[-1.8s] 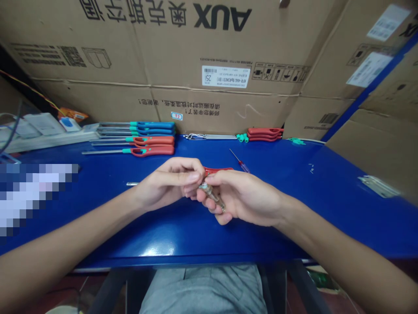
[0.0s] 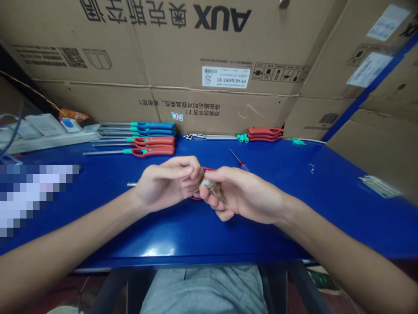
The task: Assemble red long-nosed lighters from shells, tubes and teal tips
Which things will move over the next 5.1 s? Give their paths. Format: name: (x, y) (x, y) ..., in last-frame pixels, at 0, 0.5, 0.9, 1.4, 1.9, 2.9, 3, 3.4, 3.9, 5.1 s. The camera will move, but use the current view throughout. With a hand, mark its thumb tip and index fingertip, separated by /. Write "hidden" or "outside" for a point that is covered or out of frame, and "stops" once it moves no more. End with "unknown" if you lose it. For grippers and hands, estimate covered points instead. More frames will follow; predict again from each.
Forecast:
clear lighter fuel tank: (216, 191) (211, 185) (211, 185) (216, 173) (216, 195) (216, 193) (216, 193) (215, 193) (214, 193) (213, 189)
left hand: (197, 172)/(192, 181) (184, 181)/(171, 192) (191, 187)/(169, 193) (196, 163)/(190, 177) (200, 167)/(195, 179) (205, 169)/(201, 184) (205, 169)/(201, 184) (205, 170)/(200, 185) (205, 170)/(201, 184) (198, 162)/(193, 178)
right hand: (203, 178)/(206, 195) (189, 195)/(188, 198) (189, 195)/(195, 203) (212, 152)/(202, 176) (199, 176)/(204, 186) (200, 176)/(207, 182) (200, 176)/(207, 183) (199, 175)/(207, 183) (199, 177)/(207, 183) (203, 170)/(205, 179)

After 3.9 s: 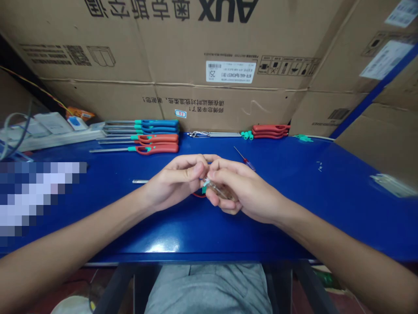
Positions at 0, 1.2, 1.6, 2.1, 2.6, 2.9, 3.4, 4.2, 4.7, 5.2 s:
clear lighter fuel tank: (220, 190) (219, 187) (213, 185) (214, 195) (248, 144) (236, 157) (234, 172) (233, 172) (231, 173) (230, 174)
left hand: (211, 167)/(206, 181) (204, 159)/(199, 175) (188, 167)/(177, 184) (171, 176)/(167, 193) (200, 149)/(192, 157) (208, 177)/(207, 176) (215, 198)/(216, 187) (215, 192)/(216, 188) (212, 181)/(215, 185) (207, 181)/(214, 180)
right hand: (204, 174)/(213, 180) (208, 167)/(210, 176) (203, 201)/(181, 174) (193, 216)/(170, 184) (232, 149)/(231, 148) (226, 164)/(229, 157) (226, 175)/(222, 178) (225, 173)/(221, 176) (222, 173)/(217, 175) (222, 177)/(216, 175)

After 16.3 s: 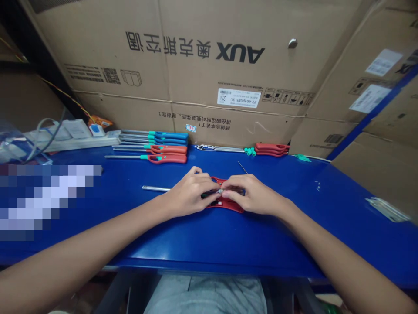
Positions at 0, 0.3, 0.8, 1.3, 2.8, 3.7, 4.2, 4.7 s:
left hand: (220, 195)/(221, 193) (220, 195)/(221, 194) (219, 194)/(220, 195) (219, 195)/(218, 196) (203, 193)/(210, 195) (210, 203)/(211, 195) (218, 206)/(217, 197) (218, 206)/(216, 197)
right hand: (222, 193)/(220, 196) (221, 193)/(220, 196) (221, 194)/(218, 194) (221, 194)/(218, 194) (223, 198)/(223, 197) stops

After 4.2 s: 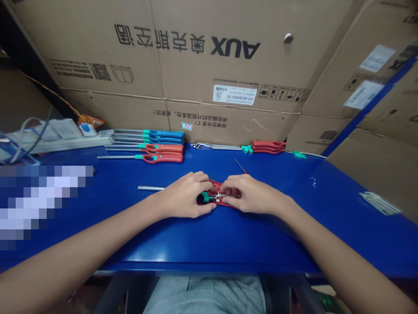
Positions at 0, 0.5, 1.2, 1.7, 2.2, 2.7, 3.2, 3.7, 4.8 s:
left hand: (215, 205)/(214, 195) (215, 205)/(213, 196) (214, 206)/(207, 196) (214, 205)/(207, 197) (215, 205)/(213, 196) (216, 206)/(212, 196) (216, 207)/(211, 197) (215, 205)/(214, 198) (219, 215)/(218, 204)
right hand: (224, 199)/(222, 199) (224, 198)/(220, 199) (224, 199)/(222, 200) (224, 199)/(222, 200) (226, 197)/(223, 198) (226, 198)/(222, 198) (224, 198)/(220, 198) (224, 197)/(221, 198) (230, 206)/(228, 207)

